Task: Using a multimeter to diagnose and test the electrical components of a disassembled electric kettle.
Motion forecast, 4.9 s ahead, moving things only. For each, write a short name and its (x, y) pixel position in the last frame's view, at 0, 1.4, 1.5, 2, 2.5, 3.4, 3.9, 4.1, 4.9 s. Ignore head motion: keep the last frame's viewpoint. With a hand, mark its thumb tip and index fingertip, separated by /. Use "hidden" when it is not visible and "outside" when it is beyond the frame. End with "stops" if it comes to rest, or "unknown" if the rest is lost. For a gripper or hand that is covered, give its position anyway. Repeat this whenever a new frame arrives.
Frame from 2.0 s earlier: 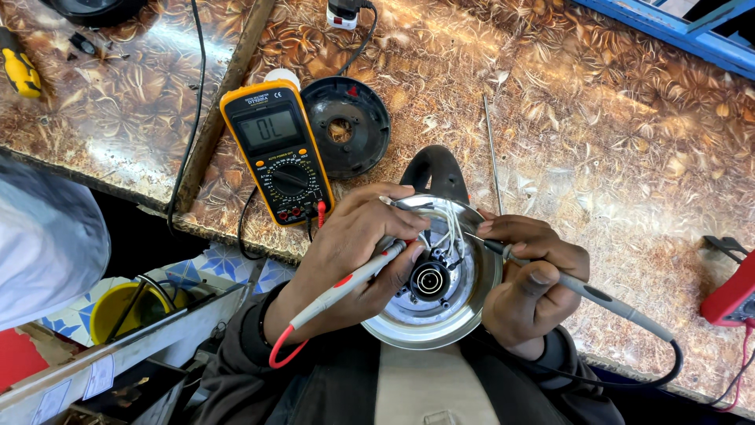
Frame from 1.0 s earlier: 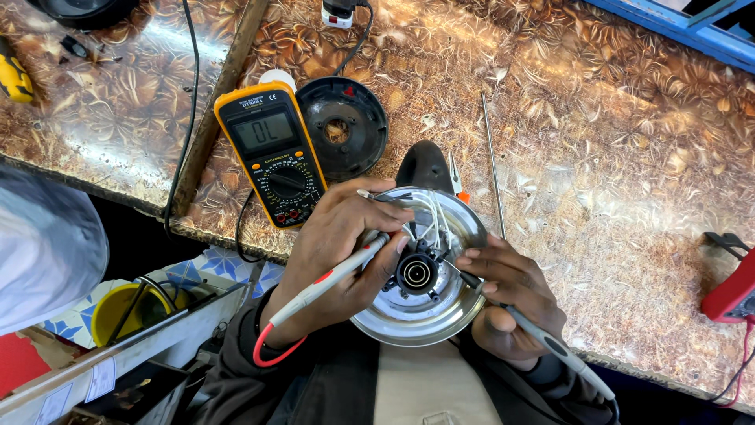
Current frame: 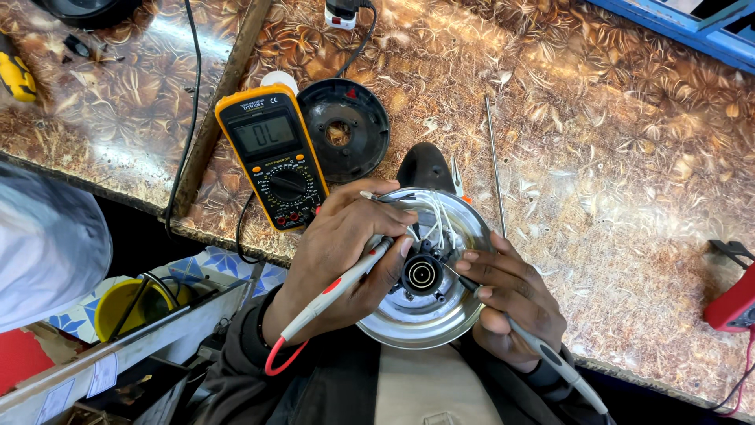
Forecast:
steel electric kettle with black handle: (422, 259) (425, 266) (426, 267) (418, 272) (416, 274) (419, 274) (419, 273) (420, 274) (422, 278)
grey multimeter probe with red lead: (340, 286) (346, 301) (343, 299) (331, 282) (348, 249) (353, 266) (352, 265) (354, 265) (354, 283)
grey multimeter probe with black lead: (533, 341) (546, 338) (546, 339) (535, 347) (535, 350) (511, 369) (519, 365) (532, 351) (538, 349)
left hand: (408, 241)/(400, 235) (410, 250)/(402, 244) (410, 253)/(403, 245) (408, 264)/(401, 252) (418, 261)/(417, 237) (429, 259)/(424, 243) (427, 256)/(422, 243) (428, 254)/(423, 241) (426, 263)/(420, 250)
right hand: (492, 323)/(483, 298) (511, 324)/(497, 301) (510, 326)/(494, 302) (499, 336)/(486, 307) (496, 338)/(483, 309) (470, 356)/(472, 319) (475, 350)/(476, 318) (490, 333)/(481, 311) (498, 337)/(485, 312)

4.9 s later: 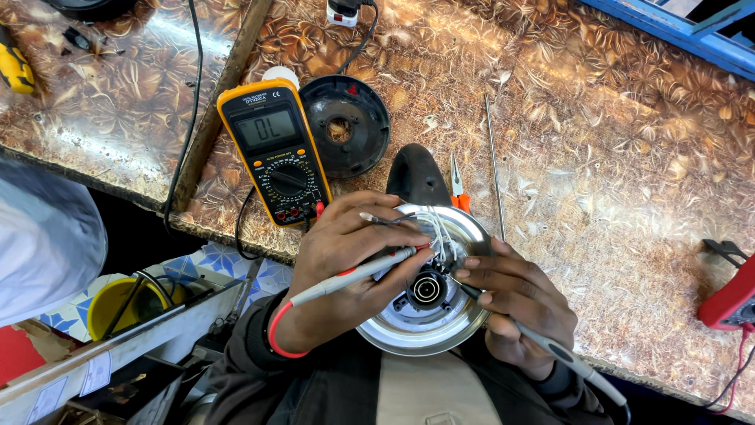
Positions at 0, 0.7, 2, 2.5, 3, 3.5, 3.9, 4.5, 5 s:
steel electric kettle with black handle: (425, 270) (420, 265) (423, 262) (426, 292) (422, 293) (423, 295) (413, 287) (412, 265) (413, 262)
grey multimeter probe with red lead: (357, 274) (350, 260) (345, 263) (352, 307) (345, 306) (348, 310) (339, 289) (333, 261) (336, 266)
grey multimeter probe with black lead: (540, 340) (536, 335) (581, 302) (447, 184) (444, 194) (447, 201) (523, 214) (527, 338) (509, 345)
left hand: (429, 255)/(423, 241) (425, 246)/(417, 230) (423, 251)/(415, 234) (428, 291)/(420, 275) (424, 293)/(414, 278) (425, 298)/(417, 282) (417, 276)/(408, 262) (411, 248)/(402, 233) (412, 245)/(404, 229)
right hand: (500, 328)/(486, 305) (488, 319)/(478, 298) (564, 303)/(535, 272) (414, 196)/(403, 155) (396, 193)/(395, 184) (399, 196)/(413, 198) (508, 218)/(496, 158) (479, 316)/(468, 286) (465, 311)/(457, 289)

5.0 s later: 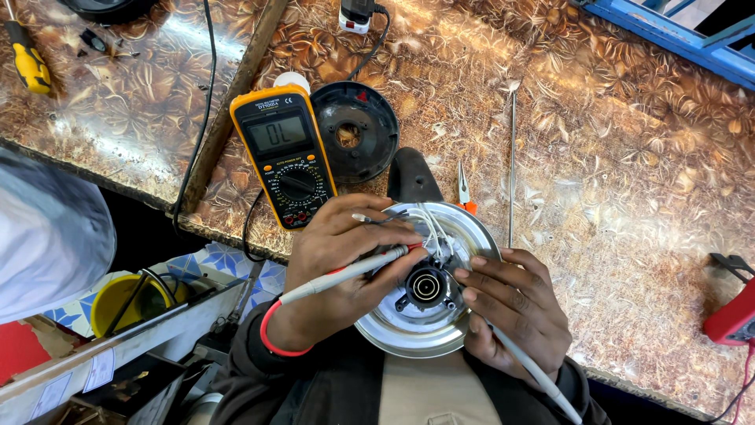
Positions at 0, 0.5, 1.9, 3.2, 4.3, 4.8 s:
steel electric kettle with black handle: (425, 270) (426, 275) (423, 276) (424, 303) (427, 299) (428, 296)
grey multimeter probe with red lead: (348, 273) (351, 277) (346, 282) (361, 310) (361, 308) (357, 303)
grey multimeter probe with black lead: (519, 355) (521, 360) (512, 376) (464, 216) hidden hidden
left hand: (424, 254)/(417, 237) (425, 258)/(419, 242) (423, 261)/(416, 244) (426, 308)/(423, 290) (426, 306)/(423, 288) (426, 299)/(421, 284)
right hand: (475, 320)/(467, 298) (475, 326)/(466, 302) (464, 331)/(449, 312) (405, 210)/(410, 208) (409, 209)/(412, 198) (416, 209)/(411, 171)

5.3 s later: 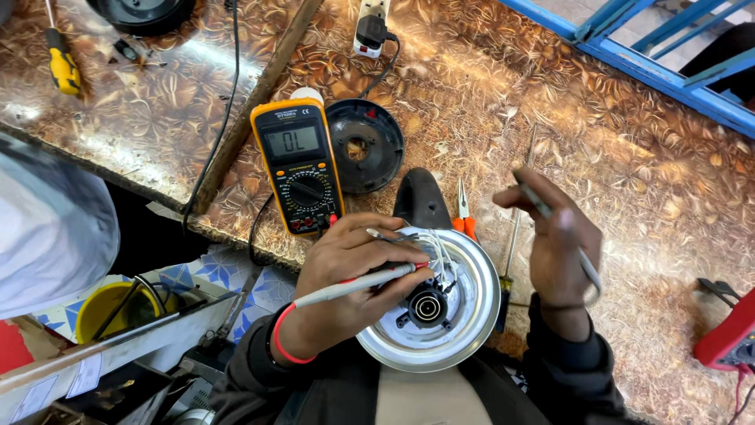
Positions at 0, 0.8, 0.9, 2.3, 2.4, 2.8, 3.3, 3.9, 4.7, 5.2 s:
steel electric kettle with black handle: (427, 290) (428, 270) (429, 270) (435, 267) (437, 265) (434, 251) (445, 238) (458, 236) (470, 221) (470, 223)
grey multimeter probe with red lead: (359, 283) (360, 261) (361, 261) (366, 255) (368, 252) (365, 230) (377, 216) (367, 232) (392, 286) (392, 291)
grey multimeter probe with black lead: (557, 230) (550, 323) (550, 323) (555, 319) (552, 318) (532, 318) (512, 315) (523, 314) (535, 298) (537, 299)
left hand: (430, 274)/(425, 259) (431, 256)/(424, 237) (432, 257)/(425, 236) (435, 251)/(431, 234) (437, 246)/(433, 230) (432, 224)/(427, 211) (441, 203)/(431, 197) (437, 205)/(435, 192) (446, 256)/(461, 229) (445, 257)/(461, 235)
right hand: (563, 214)/(527, 176) (502, 304)/(488, 279) (505, 303)/(489, 278) (504, 301)/(487, 283) (504, 299)/(487, 278) (486, 287)/(478, 267) (471, 311)/(477, 288) (450, 326)/(505, 291) (469, 305)/(520, 269) (469, 305)/(519, 274)

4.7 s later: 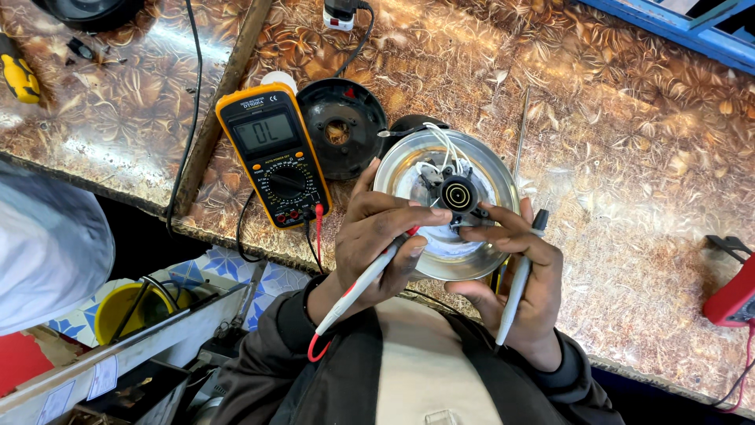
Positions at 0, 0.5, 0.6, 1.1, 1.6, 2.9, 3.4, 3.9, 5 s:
grey multimeter probe with red lead: (366, 280) (366, 286) (365, 285) (365, 290) (366, 294) (362, 298) stops
grey multimeter probe with black lead: (520, 279) (522, 280) (528, 279) (523, 285) (522, 288) (513, 293) (514, 289) (506, 285) (505, 285)
left hand: (419, 244)/(436, 213) (418, 245)/(436, 219) (418, 245)/(435, 216) (415, 247)/(435, 219) (420, 246)/(436, 222) (414, 248)/(431, 224) stops
right hand: (453, 291)/(503, 250) (453, 291)/(502, 255) (452, 294)/(516, 249) (450, 294)/(502, 248) (453, 293)/(504, 255) (447, 292)/(489, 248) stops

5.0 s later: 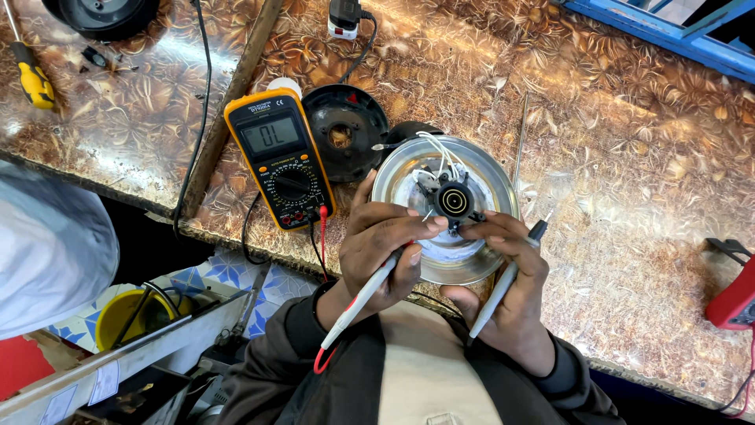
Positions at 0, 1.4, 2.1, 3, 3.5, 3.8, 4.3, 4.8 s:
steel electric kettle with black handle: (444, 207) (445, 208) (442, 212) (434, 256) (422, 270) (426, 284) (431, 284) (432, 278)
grey multimeter probe with red lead: (366, 294) (366, 299) (362, 301) (335, 305) (320, 283) (336, 275) (353, 285) (349, 269)
grey multimeter probe with black lead: (507, 280) (508, 279) (512, 290) (535, 287) (527, 310) (527, 314) (526, 314) (556, 308)
left hand: (416, 248)/(433, 225) (418, 248)/(433, 230) (411, 251)/(429, 231) (406, 275)/(401, 254) (392, 250)/(393, 245) (412, 260)/(410, 252) (426, 268)/(417, 253) (421, 260)/(417, 244)
right hand: (447, 295)/(492, 246) (440, 293)/(497, 248) (439, 304)/(495, 265) (506, 263)/(514, 224) (497, 287)/(501, 254) (499, 293)/(499, 261) (499, 289)/(508, 260) (526, 302)/(492, 270)

